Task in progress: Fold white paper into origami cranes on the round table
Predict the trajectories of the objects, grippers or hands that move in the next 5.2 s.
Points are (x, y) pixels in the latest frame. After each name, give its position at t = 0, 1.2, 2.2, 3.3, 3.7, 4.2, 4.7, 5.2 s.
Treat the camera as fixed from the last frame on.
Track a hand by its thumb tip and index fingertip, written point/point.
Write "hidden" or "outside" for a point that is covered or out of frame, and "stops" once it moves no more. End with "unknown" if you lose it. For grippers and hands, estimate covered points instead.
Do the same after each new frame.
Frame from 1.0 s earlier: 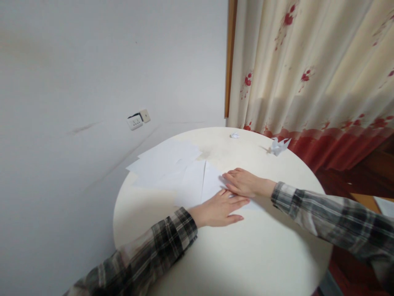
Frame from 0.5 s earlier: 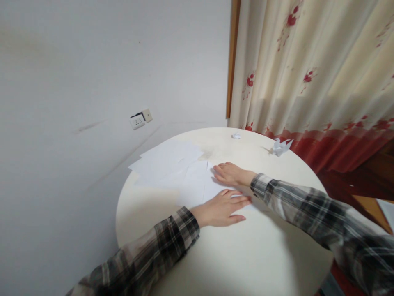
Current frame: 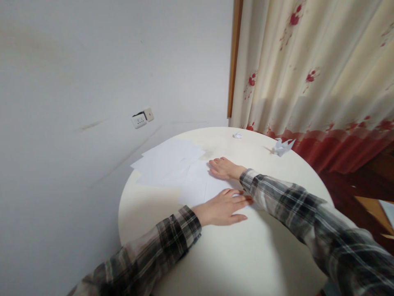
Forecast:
folded white paper sheet: (213, 188) (212, 178) (215, 175) (211, 174) (210, 175) (211, 178) (217, 182) (216, 186)
left hand: (247, 220)/(255, 202) (213, 190)/(223, 191) (209, 196)/(219, 193) (177, 216)/(192, 210) (168, 224)/(183, 216) (190, 210)/(201, 201) (204, 220)/(215, 213) (200, 220)/(211, 214)
right hand: (210, 171)/(210, 165) (231, 182)/(225, 176) (237, 187)/(226, 186) (235, 187)/(223, 186) (234, 188)/(222, 186) (221, 190)/(223, 191) (219, 211)/(224, 204) (231, 199)/(237, 193)

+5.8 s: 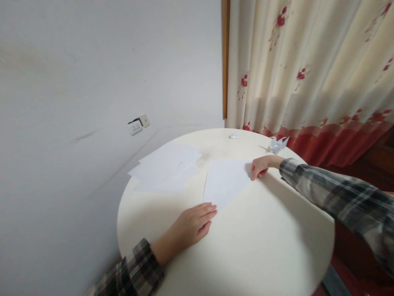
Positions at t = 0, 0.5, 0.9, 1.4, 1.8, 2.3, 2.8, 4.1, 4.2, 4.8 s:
folded white paper sheet: (222, 184) (220, 185) (218, 178) (219, 174) (220, 175) (223, 179) (221, 190) (223, 201) (222, 203) (223, 194)
left hand: (208, 222)/(219, 214) (204, 223)/(216, 216) (209, 207)/(218, 196) (223, 197)/(224, 180) (214, 181)/(211, 164) (211, 171)/(212, 172) (209, 174)/(212, 172) (208, 177)/(214, 180) (209, 177)/(215, 180) (208, 161)/(212, 166)
right hand: (252, 183)/(258, 177) (259, 168)/(268, 167) (247, 165)/(255, 169) (242, 163)/(247, 157) (241, 164)/(241, 161) (244, 163)/(241, 158) (245, 164)/(244, 164) (234, 174)/(238, 182) (230, 177)/(240, 184) (231, 177)/(238, 181)

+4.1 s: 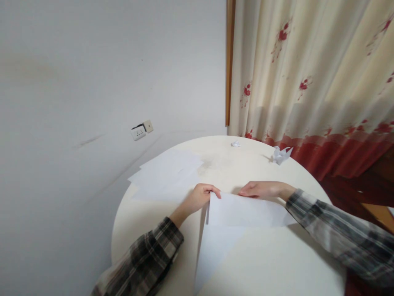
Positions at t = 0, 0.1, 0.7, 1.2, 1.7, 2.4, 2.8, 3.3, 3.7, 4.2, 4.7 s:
folded white paper sheet: (229, 226) (228, 228) (229, 217) (232, 211) (236, 212) (242, 210) (245, 208) (238, 233) (236, 219) (220, 192) (222, 194)
left hand: (212, 196)/(219, 199) (214, 196)/(219, 200) (212, 179)/(216, 183) (219, 192)/(218, 195) (223, 193)/(224, 193) (225, 191)/(226, 193) (217, 179)/(226, 194) (226, 194)/(231, 193) (222, 187)/(219, 191) (205, 177)/(202, 180) (207, 177)/(201, 170)
right hand: (241, 196)/(245, 204) (237, 199)/(247, 206) (237, 198)/(245, 202) (235, 192)/(240, 198) (230, 184)/(231, 189) (232, 177)/(230, 179) (236, 176)/(234, 184) (229, 195)/(230, 205) unknown

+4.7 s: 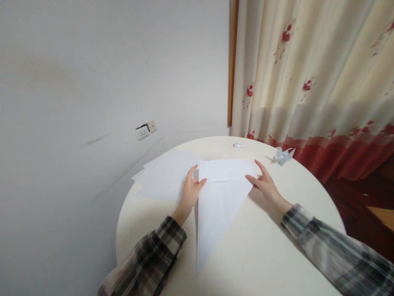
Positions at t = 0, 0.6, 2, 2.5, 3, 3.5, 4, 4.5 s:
folded white paper sheet: (222, 196) (222, 194) (223, 206) (224, 207) (223, 211) (223, 215) stops
left hand: (208, 179)/(203, 171) (210, 182)/(207, 175) (214, 194)/(202, 170) unknown
right hand: (248, 175)/(253, 162) (246, 180)/(244, 172) (246, 190)/(246, 173) (248, 191)/(246, 187) (248, 192)/(250, 189) (247, 193)/(244, 191) (248, 197)/(245, 198) (251, 200)/(245, 201)

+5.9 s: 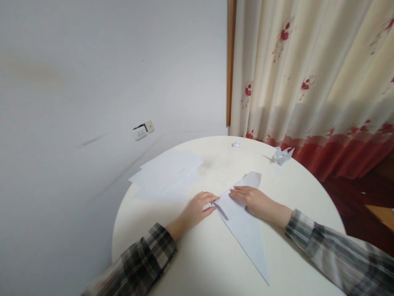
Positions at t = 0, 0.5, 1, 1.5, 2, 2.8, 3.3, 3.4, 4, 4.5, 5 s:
folded white paper sheet: (244, 217) (245, 216) (246, 217) (245, 219) (245, 219) (243, 219) (242, 219) (242, 219) (216, 225) (210, 220) (214, 201)
left hand: (215, 208)/(220, 201) (216, 208)/(220, 198) (211, 204)/(220, 201) (210, 213)/(220, 211) (215, 209)/(226, 202) (231, 189)/(237, 181) (231, 189)/(235, 181) (230, 195)/(235, 187) (214, 203)/(226, 213) (223, 195)/(229, 190) (238, 213)/(243, 206)
right hand: (244, 202)/(228, 196) (241, 213)/(221, 207) (240, 211)/(221, 209) (243, 214)/(222, 217) (244, 216)/(223, 220) (245, 216)/(223, 220) (245, 217)/(223, 220) (243, 218)/(222, 220) (251, 197)/(242, 185) (242, 194)/(242, 200) (244, 190)/(246, 198)

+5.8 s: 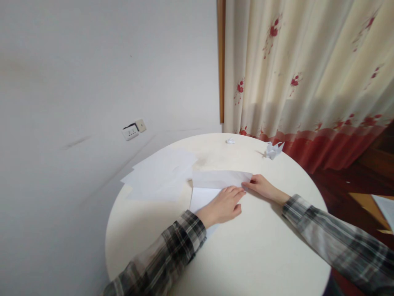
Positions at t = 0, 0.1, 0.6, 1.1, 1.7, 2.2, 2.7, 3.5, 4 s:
folded white paper sheet: (213, 195) (213, 195) (212, 191) (212, 191) (210, 191) (211, 193) (222, 181) (233, 184) (234, 185)
left hand: (240, 206)/(248, 194) (241, 206)/(249, 194) (236, 204)/(248, 195) (238, 203)/(248, 195) (239, 203)/(248, 194) (241, 207)/(247, 201) (229, 199)/(238, 203) (232, 205)/(242, 205) (233, 205)/(243, 204)
right hand: (243, 183)/(248, 189) (243, 183)/(248, 189) (245, 187)/(247, 190) (246, 187)/(248, 190) (248, 191)/(248, 194) (252, 194)/(246, 195) (256, 213)/(248, 211) (244, 210)/(249, 203) (246, 220)/(249, 206)

